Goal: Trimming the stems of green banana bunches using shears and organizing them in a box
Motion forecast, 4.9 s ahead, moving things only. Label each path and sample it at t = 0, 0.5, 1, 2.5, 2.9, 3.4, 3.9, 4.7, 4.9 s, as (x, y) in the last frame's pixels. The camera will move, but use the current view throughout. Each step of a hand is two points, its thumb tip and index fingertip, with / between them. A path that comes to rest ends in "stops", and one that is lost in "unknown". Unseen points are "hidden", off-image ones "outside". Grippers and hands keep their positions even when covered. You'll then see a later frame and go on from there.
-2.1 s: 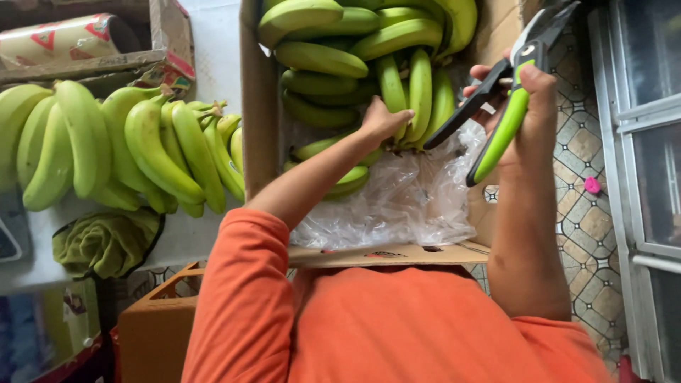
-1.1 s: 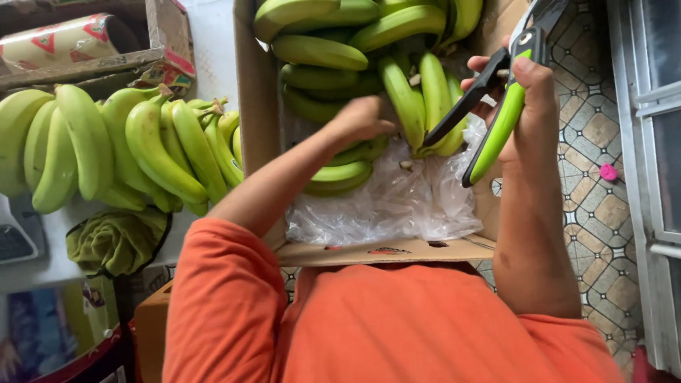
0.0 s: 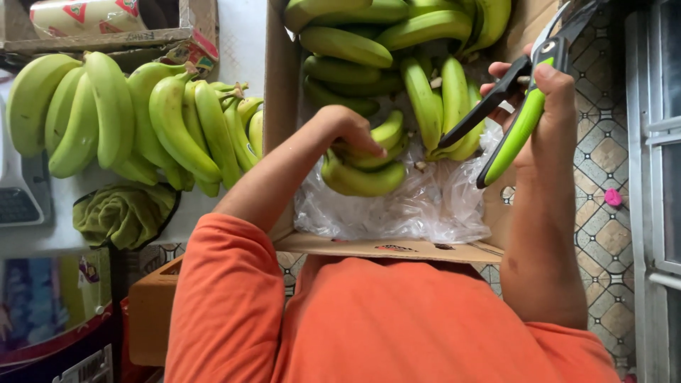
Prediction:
green and black pruning shears: (521, 89) (520, 91) (527, 94) (543, 89) (551, 87) (552, 86) (506, 91) (442, 132) (441, 132)
green banana bunch with sticker: (364, 160) (412, 195) (423, 196) (405, 127) (373, 122) (366, 120) (372, 127) stops
left hand: (386, 156)/(355, 153) (389, 194)/(410, 167) (403, 225)/(452, 208) (443, 103)/(399, 86) (373, 100)/(369, 79) (392, 119)/(375, 94) (387, 152)/(374, 94) (400, 97)/(376, 88) (401, 108)/(379, 89)
right hand: (541, 71)/(525, 54) (534, 72)/(520, 57) (540, 74)/(528, 55) (588, 73)/(519, 36) (595, 69)/(530, 34) (595, 66)/(542, 38) (527, 79)/(491, 55) (438, 117)/(420, 95) (435, 124)/(415, 105)

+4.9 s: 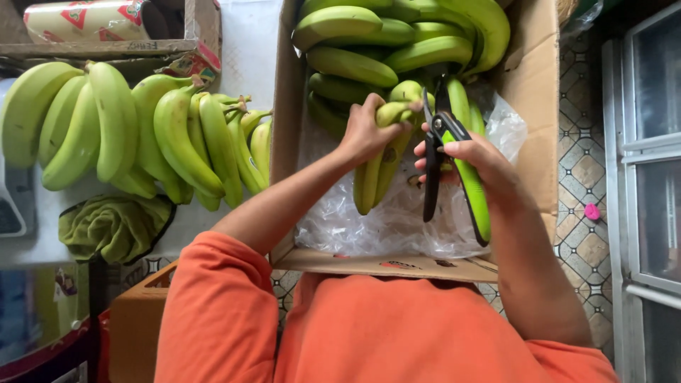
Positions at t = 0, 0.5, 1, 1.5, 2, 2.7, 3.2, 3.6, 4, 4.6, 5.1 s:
green and black pruning shears: (451, 155) (462, 145) (474, 138) (459, 162) (446, 183) (434, 170) (440, 165) (438, 167) (431, 166) (439, 173) (450, 191)
green banana bunch with sticker: (383, 147) (386, 155) (386, 160) (374, 162) (358, 157) (355, 170) (356, 166) (355, 169) (353, 167) (360, 170) (360, 160)
left hand: (407, 128)/(385, 108) (406, 143)/(395, 94) (407, 154)/(391, 129) (399, 148)/(396, 133) (383, 147)/(388, 128) (395, 146)/(390, 144) (399, 139)/(389, 141) (399, 145)/(388, 145) (394, 140)/(382, 139) (403, 147)/(392, 145) (396, 146)/(392, 138)
right hand: (448, 148)/(425, 128) (463, 137)/(437, 116) (474, 133)/(453, 107) (452, 177)/(431, 133) (436, 209)/(415, 168) (421, 188)/(406, 152) (426, 177)/(409, 157) (424, 177)/(413, 164) (418, 175)/(411, 164) (420, 179)/(423, 180) (431, 207)/(425, 182)

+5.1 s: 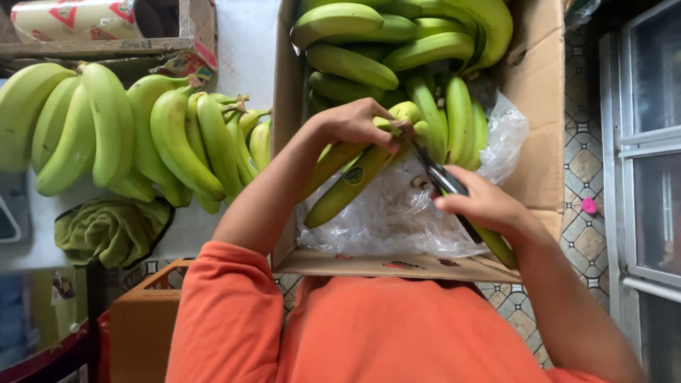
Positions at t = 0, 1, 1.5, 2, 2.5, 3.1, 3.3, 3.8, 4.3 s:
green and black pruning shears: (453, 191) (476, 208) (473, 202) (470, 205) (465, 204) (468, 206) (465, 206) (462, 205) (459, 210)
green banana bunch with sticker: (362, 162) (376, 117) (376, 122) (377, 121) (378, 125) (376, 129) (375, 129) stops
left hand: (398, 147)/(393, 139) (401, 140)/(398, 127) (398, 129)/(396, 135) (399, 131)/(398, 136) (399, 136)/(398, 138) stops
right hand: (435, 209)/(427, 183) (459, 206)/(447, 205) (454, 194)/(440, 203) (455, 196)/(441, 202) (446, 196)/(441, 206) (444, 195)/(439, 205) (440, 199)/(439, 210) (442, 194)/(438, 206) (441, 199)/(440, 214)

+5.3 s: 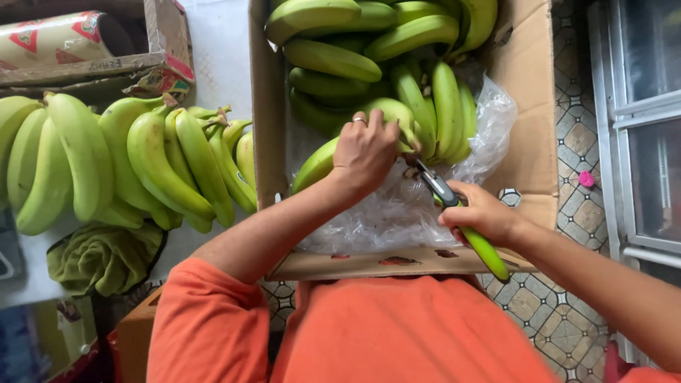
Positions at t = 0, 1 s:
green and black pruning shears: (451, 209) (443, 172)
green banana bunch with sticker: (360, 143) (373, 176)
left hand: (384, 136)/(383, 138) (401, 104)/(408, 100)
right hand: (439, 223)/(438, 215) (443, 174)/(413, 145)

